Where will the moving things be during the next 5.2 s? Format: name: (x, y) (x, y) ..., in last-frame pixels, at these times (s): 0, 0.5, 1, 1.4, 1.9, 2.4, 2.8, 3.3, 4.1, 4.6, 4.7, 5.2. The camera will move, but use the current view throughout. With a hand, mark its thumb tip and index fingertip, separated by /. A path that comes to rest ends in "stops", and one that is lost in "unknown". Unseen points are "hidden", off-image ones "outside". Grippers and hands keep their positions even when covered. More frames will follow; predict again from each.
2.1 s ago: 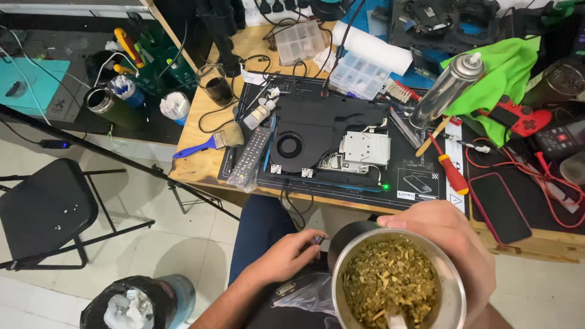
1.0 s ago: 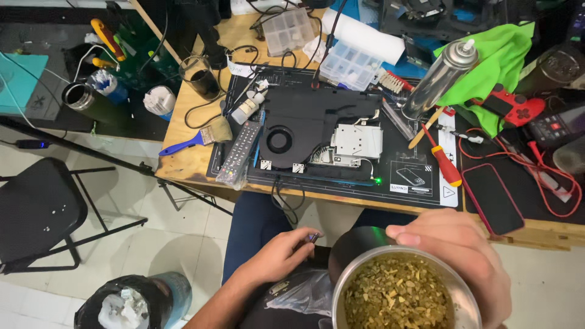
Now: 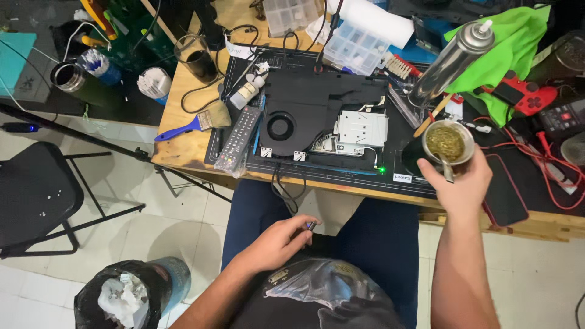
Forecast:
mate cup with metal straw: (441, 148) (432, 141) stops
left hand: (309, 237)/(319, 229) (310, 236)/(319, 228) (310, 238)/(318, 212) (308, 236)/(312, 226) (309, 236)/(312, 230) (308, 229)/(308, 225) (314, 236)/(315, 232) (314, 232)/(318, 234) (316, 223)/(318, 225) (316, 224)/(314, 222) stops
right hand: (424, 164)/(453, 145) (415, 159)/(443, 135) (355, 223)/(354, 208) (319, 227)/(323, 198) (313, 232)/(319, 194) (322, 226)/(334, 237) (318, 227)/(328, 240) (318, 226)/(335, 239) (323, 213)/(336, 223) (313, 233)/(328, 234) (311, 235)/(327, 236) (312, 238)/(324, 244)

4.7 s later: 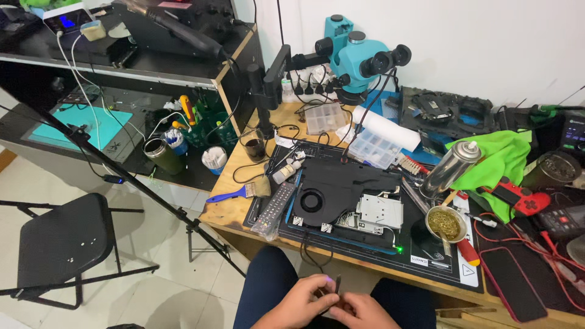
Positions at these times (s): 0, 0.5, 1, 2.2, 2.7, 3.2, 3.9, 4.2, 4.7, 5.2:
black USB cable: (314, 261) (314, 260) (315, 262) (313, 262) (313, 262) (310, 264) (311, 258) (312, 255) (320, 238) (320, 238)
left hand: (338, 301)/(333, 300) (337, 303)/(333, 300) (334, 310)/(333, 296) (341, 212)/(334, 184) (293, 247)/(289, 246) (312, 281)/(300, 260) (309, 278)/(299, 272) (313, 284)/(302, 275) (308, 293)/(305, 280) (308, 264)/(290, 280)
right hand: (330, 314)/(345, 318) (331, 316)/(343, 324) (346, 307)/(356, 314) (345, 216)/(349, 192) (365, 280)/(378, 294) (377, 296)/(396, 312) (372, 291)/(382, 297) (371, 294)/(381, 294) (374, 293)/(388, 305) (376, 289)/(393, 309)

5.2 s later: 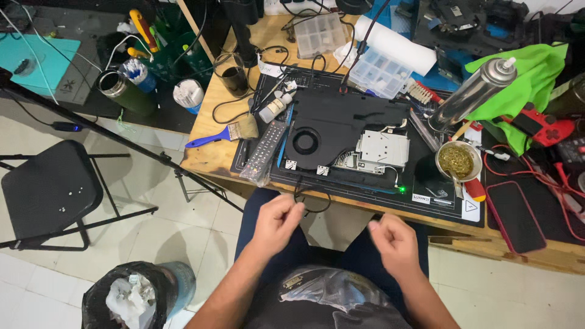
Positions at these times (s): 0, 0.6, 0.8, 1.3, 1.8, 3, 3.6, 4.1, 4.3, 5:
left hand: (302, 209)/(284, 225) (301, 204)/(276, 220) (314, 235)/(297, 180) (258, 209)/(306, 210) (311, 218)/(280, 230) (338, 255)/(307, 240) (332, 243)/(308, 177) (335, 248)/(319, 179) (333, 232)/(327, 183) (329, 206)/(318, 167)
right hand: (374, 228)/(391, 246) (397, 229)/(408, 242) (426, 267)/(395, 193) (428, 229)/(387, 254) (383, 233)/(404, 264) (367, 252)/(406, 263) (372, 270)/(391, 196) (360, 260)/(376, 199) (362, 254)/(376, 196) (364, 242)/(381, 185)

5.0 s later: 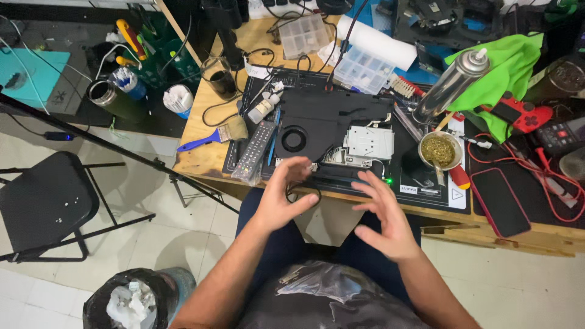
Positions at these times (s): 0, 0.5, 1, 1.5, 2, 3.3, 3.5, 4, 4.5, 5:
left hand: (318, 201)/(306, 164) (323, 177)/(302, 132) (329, 181)/(308, 186) (326, 193)/(319, 164) (327, 193)/(319, 159) (330, 144)/(321, 112) (330, 143)/(321, 112) (330, 143)/(320, 113) (327, 144)/(322, 114) (300, 206)/(295, 203)
right hand: (354, 234)/(369, 178) (354, 189)/(367, 157) (349, 188)/(370, 188) (346, 203)/(355, 177) (344, 204)/(353, 177) (326, 146)/(330, 119) (327, 144)/(330, 118) (328, 145)/(329, 119) (324, 154)/(329, 124) (340, 197)/(340, 184)

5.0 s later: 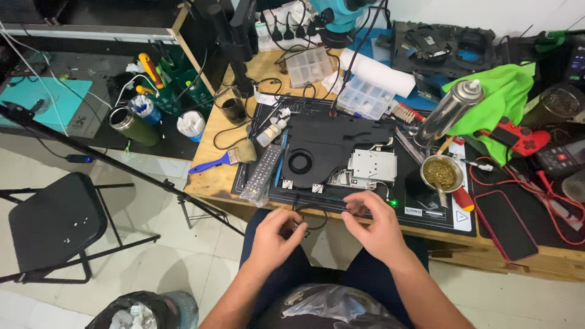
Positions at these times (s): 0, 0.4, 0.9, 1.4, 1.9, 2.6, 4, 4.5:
red game controller: (514, 137) (514, 137) (514, 137) (514, 137) (537, 142) (539, 135) (390, 248) (386, 247)
black USB cable: (312, 226) (312, 226) (312, 226) hidden hidden hidden (302, 216) (298, 219)
left hand: (306, 228)/(301, 226) (313, 270)/(299, 253) (332, 234)/(320, 181) (448, 213)/(456, 168) (508, 175)/(527, 134) (515, 159)/(535, 110) (297, 217)/(288, 222) (274, 213)/(259, 212)
right hand: (345, 219)/(346, 207) (357, 230)/(353, 218) (344, 244)/(349, 194) (491, 191)/(503, 171) (500, 156)/(529, 120) (516, 157)/(544, 136) (375, 283)/(387, 247) (376, 283)/(378, 242)

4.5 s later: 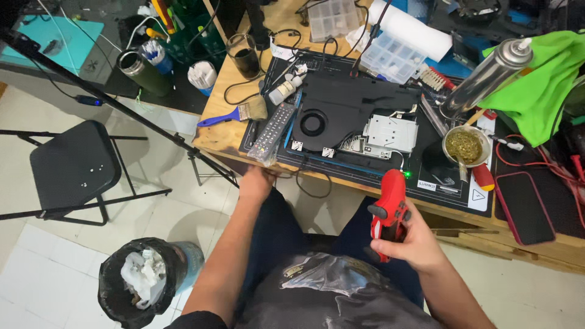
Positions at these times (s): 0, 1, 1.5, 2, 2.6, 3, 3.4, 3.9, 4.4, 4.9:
red game controller: (388, 215) (403, 269) (378, 215) (371, 199) (388, 195) (388, 195) (383, 197) (379, 194) (371, 188) (368, 186)
black USB cable: (303, 183) (341, 198) (308, 179) (308, 179) (307, 175) (304, 162) (305, 160) (305, 156) (308, 142) (308, 142)
left hand: (279, 174)/(265, 172) (277, 144)/(274, 164) (365, 239)/(358, 232) (360, 249)/(360, 225) (329, 214)/(327, 204) (350, 203)/(340, 193) (350, 203)/(340, 194) (355, 202)/(344, 193) (350, 240)/(337, 195) (343, 229)/(336, 197)
right hand: (374, 248)/(381, 210) (428, 308)/(382, 267) (378, 243)/(360, 202) (357, 238)/(351, 190) (369, 219)/(378, 172) (413, 194)/(388, 184) (406, 194)/(384, 184) (388, 204)/(383, 182) (376, 205)/(370, 175) (378, 212)/(375, 171)

